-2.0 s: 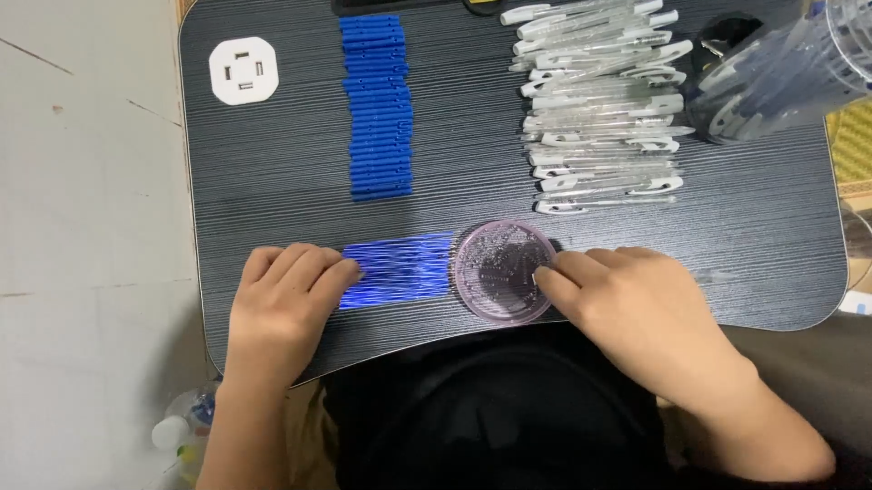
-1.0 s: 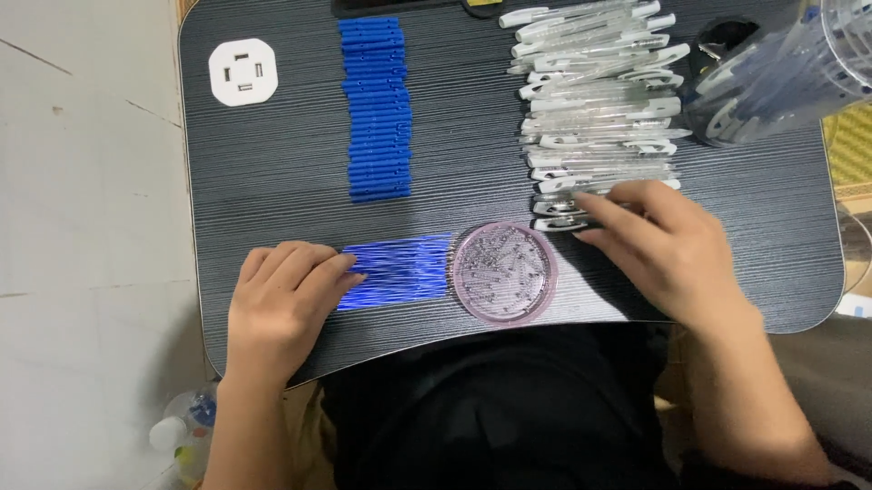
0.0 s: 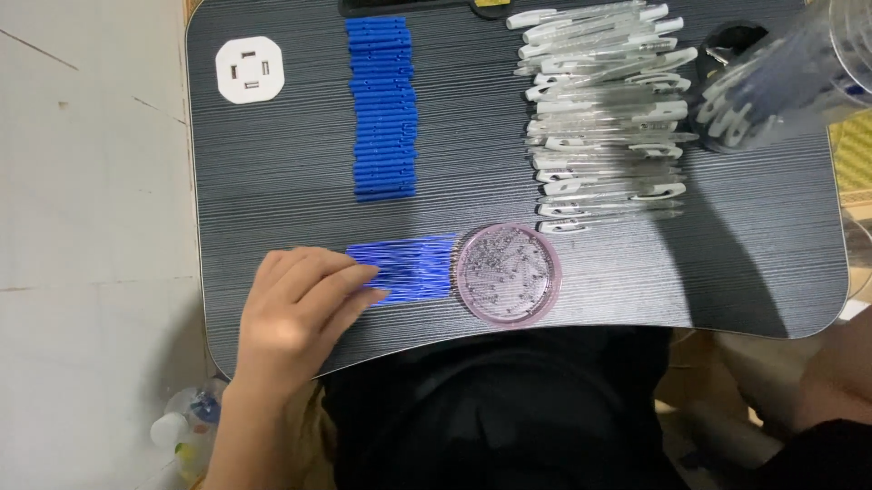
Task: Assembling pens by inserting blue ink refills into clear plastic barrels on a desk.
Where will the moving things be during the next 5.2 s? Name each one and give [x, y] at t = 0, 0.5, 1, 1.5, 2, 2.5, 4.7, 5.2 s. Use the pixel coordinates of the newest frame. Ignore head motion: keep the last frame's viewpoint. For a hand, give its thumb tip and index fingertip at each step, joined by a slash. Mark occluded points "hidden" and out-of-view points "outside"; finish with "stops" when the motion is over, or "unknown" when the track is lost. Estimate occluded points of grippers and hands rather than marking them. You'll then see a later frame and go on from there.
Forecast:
clear pen barrel with white clip: hidden [542, 316] [561, 293] [640, 278] [634, 289] [610, 301] hidden hidden
blue pen plunger: hidden [488, 316] [454, 295] [397, 210] stops
blue ink refill: hidden hidden [526, 293] [564, 261] [532, 281] [474, 302] hidden hidden
left hand: [379, 286]/[374, 269] [478, 322]/[476, 313] [447, 294]/[446, 300] [370, 218]/[368, 216] [390, 233]/[393, 237] [441, 312]/[444, 299] [342, 260]/[333, 254] [337, 258]/[329, 258]
right hand: [802, 252]/[781, 224] [515, 330]/[504, 302] [521, 299]/[474, 279] [592, 276]/[573, 251] [573, 294]/[543, 272] [549, 326]/[511, 295] [720, 262]/[718, 248] unknown

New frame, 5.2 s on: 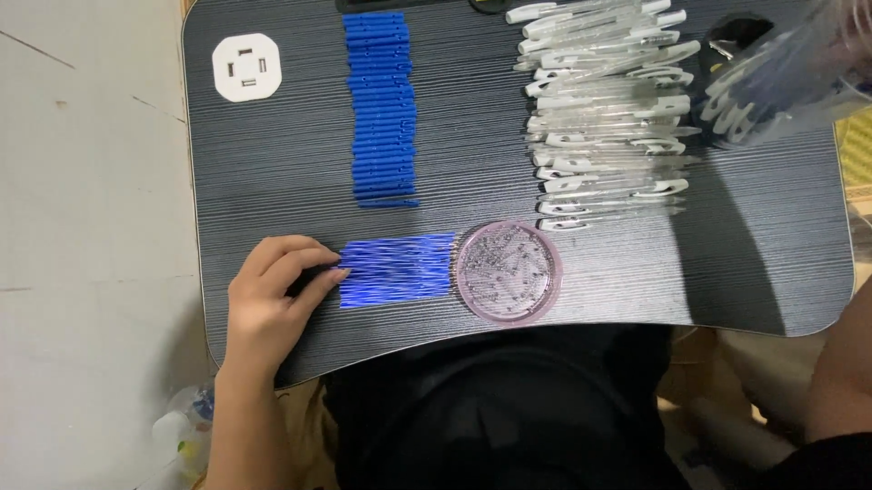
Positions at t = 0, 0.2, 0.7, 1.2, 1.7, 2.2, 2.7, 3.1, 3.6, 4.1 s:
clear pen barrel with white clip: hidden hidden [741, 278] [556, 295] [600, 276] [568, 291] [682, 237] [673, 236] [661, 238] [653, 241]
blue pen plunger: hidden hidden [613, 295] [464, 304] [499, 296] [454, 295] [374, 256] [358, 160] [379, 49] [374, 43]
blue ink refill: hidden hidden [770, 276] [566, 295] [614, 274] [574, 291] [572, 234] [565, 236] [553, 242] [547, 246]
left hand: [336, 257]/[328, 257] [344, 264]/[332, 253] [442, 329]/[443, 303] [451, 299]/[452, 311] [445, 312]/[449, 294] [425, 296]/[431, 297] [338, 270]/[331, 256] [337, 166]/[328, 161] [354, 48]/[353, 45] [343, 45]/[347, 36]

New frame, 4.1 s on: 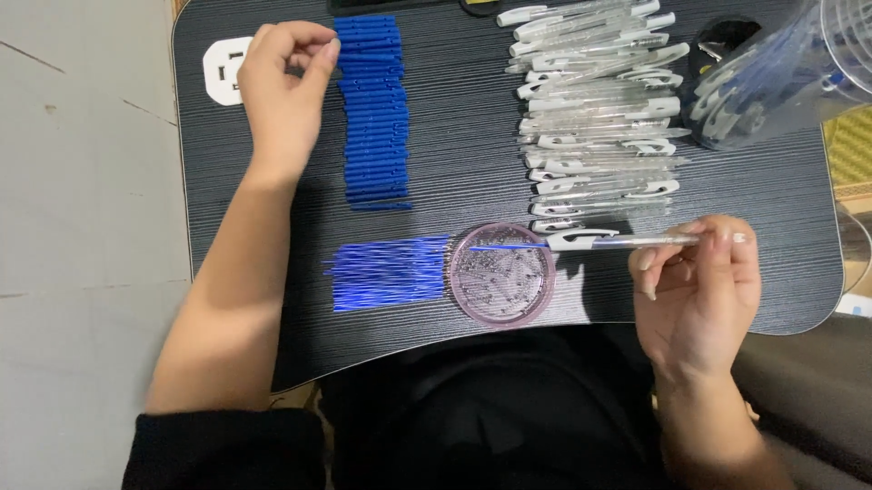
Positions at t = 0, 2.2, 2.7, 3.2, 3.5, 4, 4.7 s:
clear pen barrel with white clip: hidden hidden hidden [585, 278] [563, 282] [570, 319] [668, 252]
blue pen plunger: hidden hidden hidden [478, 318] [476, 324] [455, 313] [368, 221]
blue ink refill: hidden hidden hidden [598, 272] [572, 278] [570, 319] [451, 202]
left hand: [335, 47]/[339, 38] [327, 245]/[359, 227] [306, 246]/[341, 228] [459, 333]/[454, 298] [478, 330]/[471, 318] [441, 304]/[439, 313] [335, 236]/[329, 226]

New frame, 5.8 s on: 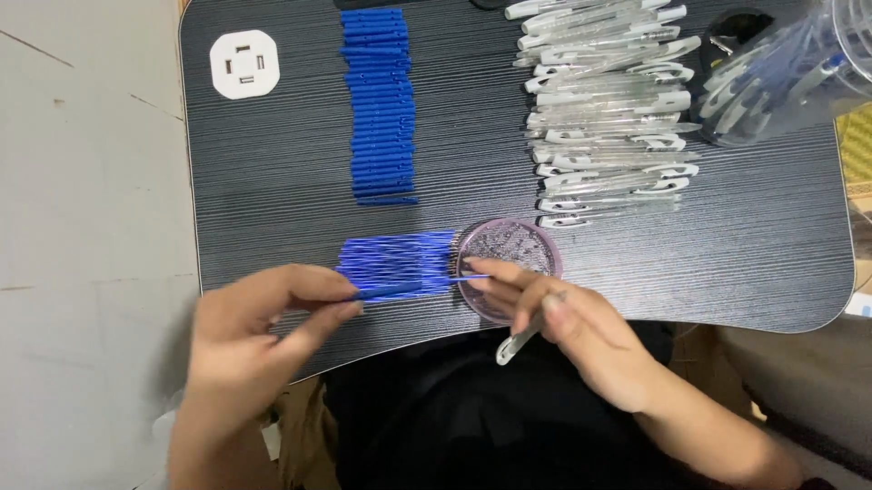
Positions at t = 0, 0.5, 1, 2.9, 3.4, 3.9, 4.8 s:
clear pen barrel with white clip: [531, 327] [469, 336] [456, 323] hidden hidden hidden hidden
blue pen plunger: [388, 291] [346, 125] [378, 67] hidden hidden hidden hidden
blue ink refill: [456, 280] [401, 283] hidden hidden hidden hidden hidden
clear pen barrel with white clip: hidden hidden hidden hidden hidden [585, 303] [660, 261]
blue pen plunger: hidden hidden hidden hidden hidden [466, 348] [371, 257]
blue ink refill: hidden hidden hidden hidden hidden [578, 306] [496, 264]
left hand: [352, 305]/[348, 292] [321, 131]/[308, 122] [359, 64]/[350, 62] [253, 116]/[284, 105] [223, 204]/[248, 182] [465, 343]/[478, 319] [312, 253]/[328, 256]
right hand: [549, 302]/[513, 337] [472, 293]/[447, 330] [433, 274]/[425, 313] unknown

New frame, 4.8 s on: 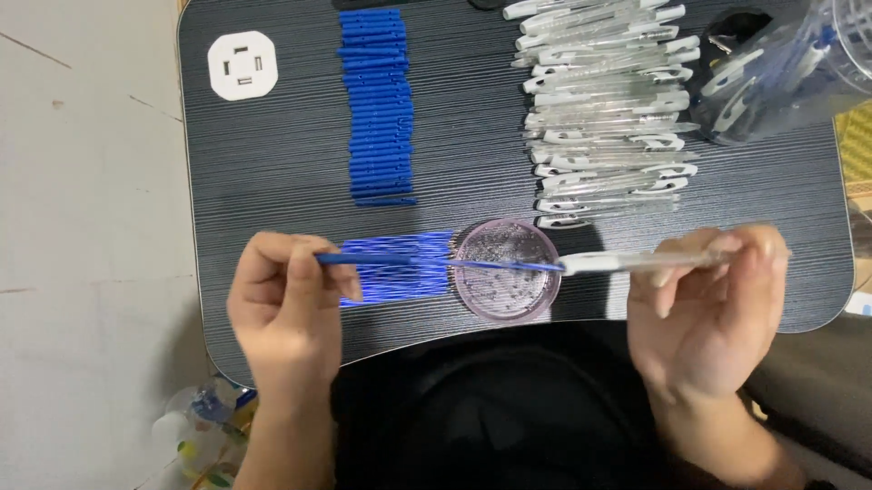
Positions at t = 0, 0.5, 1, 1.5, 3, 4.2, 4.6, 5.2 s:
clear pen barrel with white clip: [654, 260] [636, 274] [616, 280] [550, 249] [617, 96] hidden hidden hidden
blue pen plunger: [365, 259] [323, 242] [353, 261] [213, 192] [368, 57] [360, 57] stops
blue ink refill: [490, 264] [435, 217] [457, 245] [436, 268] hidden hidden hidden hidden
left hand: [306, 255]/[322, 258] [271, 250]/[277, 251] [306, 263]/[312, 265] [201, 230]/[192, 230] [336, 55]/[337, 53] [223, 271]/[248, 240] [318, 295]/[354, 296] [483, 311]/[485, 303]
right hand: [750, 251]/[716, 259] [689, 262]/[678, 273] [591, 269]/[581, 250] [466, 263]/[449, 248] [592, 101]/[594, 91] unknown

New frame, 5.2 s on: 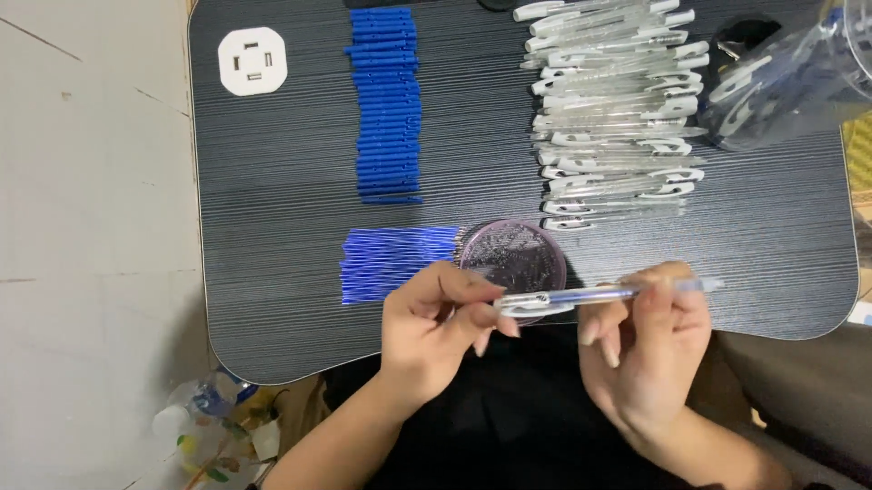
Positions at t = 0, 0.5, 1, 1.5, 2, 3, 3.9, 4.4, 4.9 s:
clear pen barrel with white clip: [606, 293] [740, 235] [722, 238] [638, 225] stops
blue pen plunger: [496, 305] [418, 271] [381, 273] [380, 271] [407, 275] [407, 198] [394, 202] stops
blue ink refill: [599, 294] [535, 264] [485, 263] [485, 262] [495, 271] hidden hidden hidden hidden
left hand: [494, 311]/[496, 302] [370, 266]/[380, 270] [331, 269]/[339, 276] [329, 269]/[339, 274] [360, 271]/[364, 275] [383, 202]/[378, 199] [376, 207]/[362, 188] [370, 222]/[357, 209] [400, 272]/[397, 271]
right hand: [661, 281]/[636, 302] [808, 220]/[769, 228] [714, 242]/[729, 230] [611, 242]/[617, 222] [548, 277]/[540, 248] [525, 269]/[522, 247] [743, 240]/[744, 222] unknown

